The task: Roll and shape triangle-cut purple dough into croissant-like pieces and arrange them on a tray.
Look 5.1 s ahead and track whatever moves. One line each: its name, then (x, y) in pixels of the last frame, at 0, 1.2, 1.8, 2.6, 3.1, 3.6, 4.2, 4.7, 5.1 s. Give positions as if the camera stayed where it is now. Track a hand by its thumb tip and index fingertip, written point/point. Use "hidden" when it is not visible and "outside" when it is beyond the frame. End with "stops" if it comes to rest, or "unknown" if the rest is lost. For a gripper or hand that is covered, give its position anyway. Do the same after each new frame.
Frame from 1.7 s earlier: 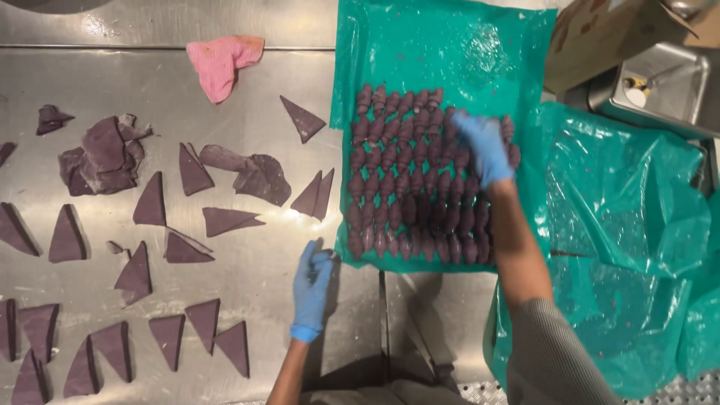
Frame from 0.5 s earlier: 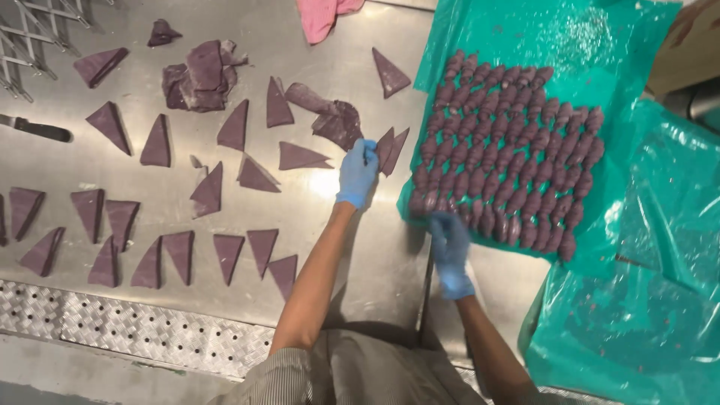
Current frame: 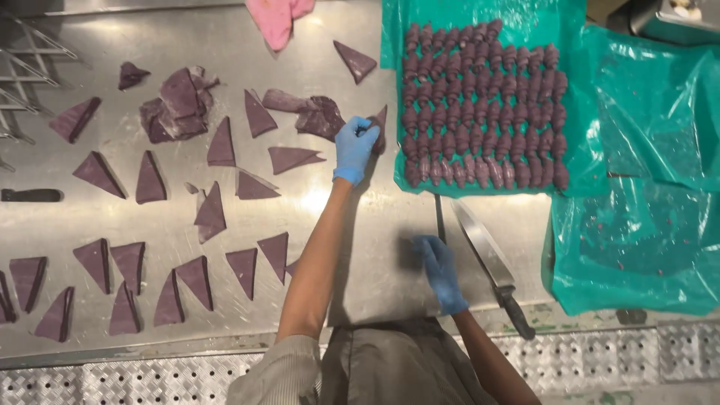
purple dough piece: (363, 132) (347, 315) (343, 312) (339, 292) (333, 278) (339, 307) (346, 312) stops
left hand: (375, 131)/(370, 131) (371, 322)/(358, 305) (366, 338)/(343, 321) (391, 349)/(372, 310) (393, 346)/(373, 308) (366, 340)/(356, 309) (349, 327)/(351, 320) (357, 315)/(353, 303) (359, 325)/(357, 316)
right hand: (424, 243)/(418, 241) (363, 283)/(355, 279) (362, 296)/(354, 286) (353, 262)/(347, 260) (343, 214)/(340, 218) (374, 323)/(372, 288) (380, 323)/(377, 313) (373, 316)/(373, 304) (374, 325)/(373, 312)

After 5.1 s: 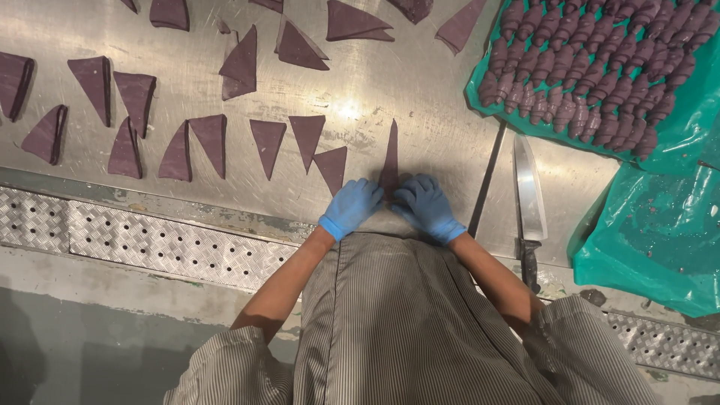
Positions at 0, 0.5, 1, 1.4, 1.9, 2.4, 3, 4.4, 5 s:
purple dough piece: (390, 173) (390, 167) (389, 169) (391, 168) (389, 164) (387, 153) (397, 139) (463, 152) (564, 72)
left hand: (378, 203)/(378, 193) (385, 191)/(379, 177) (379, 198)/(380, 188) (383, 194)/(384, 180) (384, 188)/(384, 171) (382, 176)/(381, 156) (394, 149)/(393, 129) (446, 166)/(452, 141) (523, 82)/(531, 59)
right hand: (393, 207)/(397, 194) (392, 193)/(400, 179) (394, 195)/(396, 184) (393, 196)/(394, 184) (393, 188)/(393, 170) (390, 178)/(390, 159) (401, 153)/(424, 110) (463, 166)/(480, 107) (536, 101)/(527, 84)

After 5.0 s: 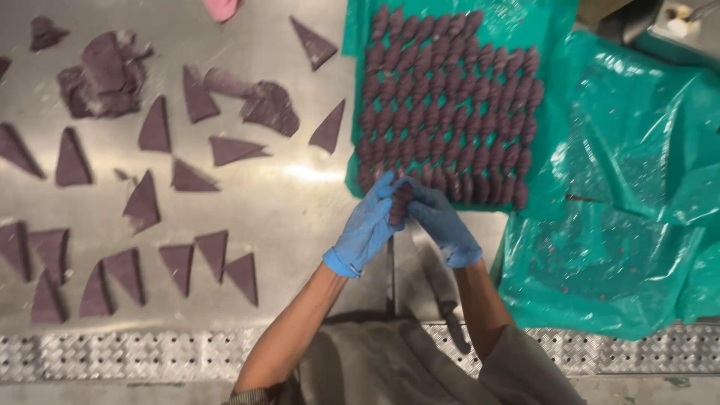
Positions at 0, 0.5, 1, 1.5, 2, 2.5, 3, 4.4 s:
purple dough piece: (399, 204) (512, 22) (492, 23) (492, 23) (492, 23) hidden hidden hidden
purple dough piece: (328, 129) (328, 129) (328, 129) (348, 127) (334, 219) (323, 255) (319, 266) (319, 260)
purple dough piece: hidden hidden hidden hidden hidden hidden (340, 262) (317, 173)
left hand: (386, 201)/(394, 174) (368, 173)/(367, 161) (339, 150)/(320, 134) (351, 131)/(346, 120) (335, 238)/(334, 204) (317, 259)/(321, 237) (309, 263)/(315, 251) (316, 277)/(316, 266)
right hand: (409, 206)/(401, 191) (507, 21)/(520, 41) (498, 31)/(514, 34) (382, 180)/(393, 156) (346, 239)/(349, 220) (334, 263)/(334, 257) (355, 256)/(349, 254) (324, 251)/(315, 244)

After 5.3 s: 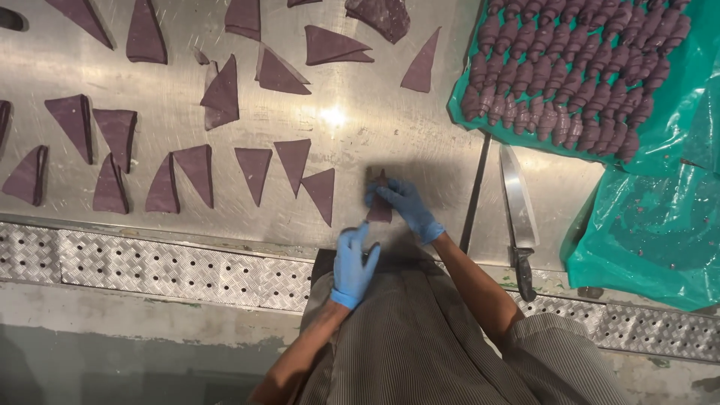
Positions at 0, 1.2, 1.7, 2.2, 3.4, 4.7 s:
purple dough piece: (380, 202) (377, 166) (380, 174) (376, 190) stops
left hand: (376, 247)/(357, 217) (405, 249)/(392, 208) (385, 241)/(386, 212) (363, 233)/(367, 205) (371, 230)/(372, 219) (373, 222)/(375, 211)
right hand: (381, 189)/(371, 186) (373, 99)/(365, 105) (394, 206)/(401, 170) (393, 233)/(391, 203) (390, 233)/(391, 214) (390, 221)/(385, 210)

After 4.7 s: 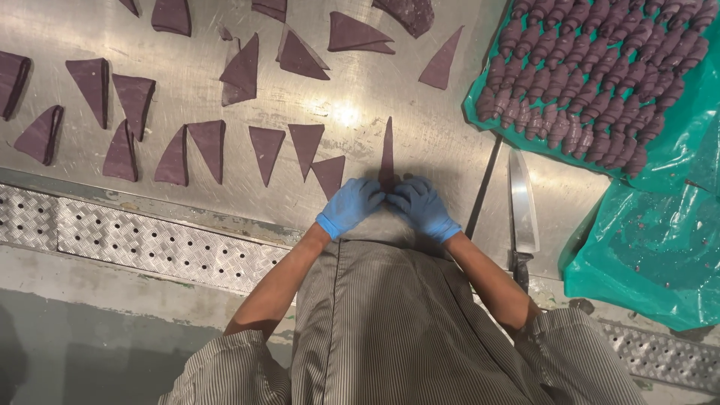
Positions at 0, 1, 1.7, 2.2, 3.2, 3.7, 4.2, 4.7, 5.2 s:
purple dough piece: (387, 174) (384, 172) (384, 157) (396, 150) (425, 177) (429, 181) (434, 182) (456, 164) (510, 107)
left hand: (377, 206)/(379, 195) (379, 196)/(379, 178) (380, 182)/(382, 161) (391, 159)/(393, 145) (417, 186)/(425, 164) (425, 191)/(434, 164) (431, 189)/(439, 162) (444, 173)/(454, 150) (504, 106)/(511, 95)
right hand: (394, 207)/(390, 195) (388, 199)/(388, 183) (387, 184)/(388, 167) (395, 162)/(410, 122) (437, 187)/(441, 131) (446, 186)/(452, 135) (450, 185)/(460, 137) (472, 165)/(484, 126) (513, 121)/(503, 99)

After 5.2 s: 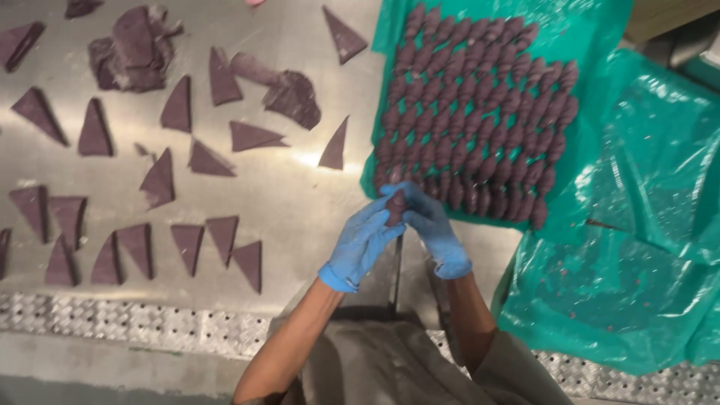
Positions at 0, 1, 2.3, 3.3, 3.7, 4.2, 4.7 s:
purple dough piece: (334, 147) (340, 152) (343, 280) (339, 265) (338, 243) (334, 233) (332, 254)
left hand: (381, 216)/(393, 198) (343, 172)/(327, 154) (344, 290)/(341, 280) (364, 314)/(352, 282) (366, 313)/(353, 280) (371, 311)/(356, 278) (351, 315)/(345, 289)
right hand: (403, 217)/(396, 193) (529, 37)/(542, 56) (351, 265)/(343, 262) (339, 253)/(336, 252) (338, 202)/(336, 203) (325, 169)/(323, 173) (336, 225)/(339, 206)

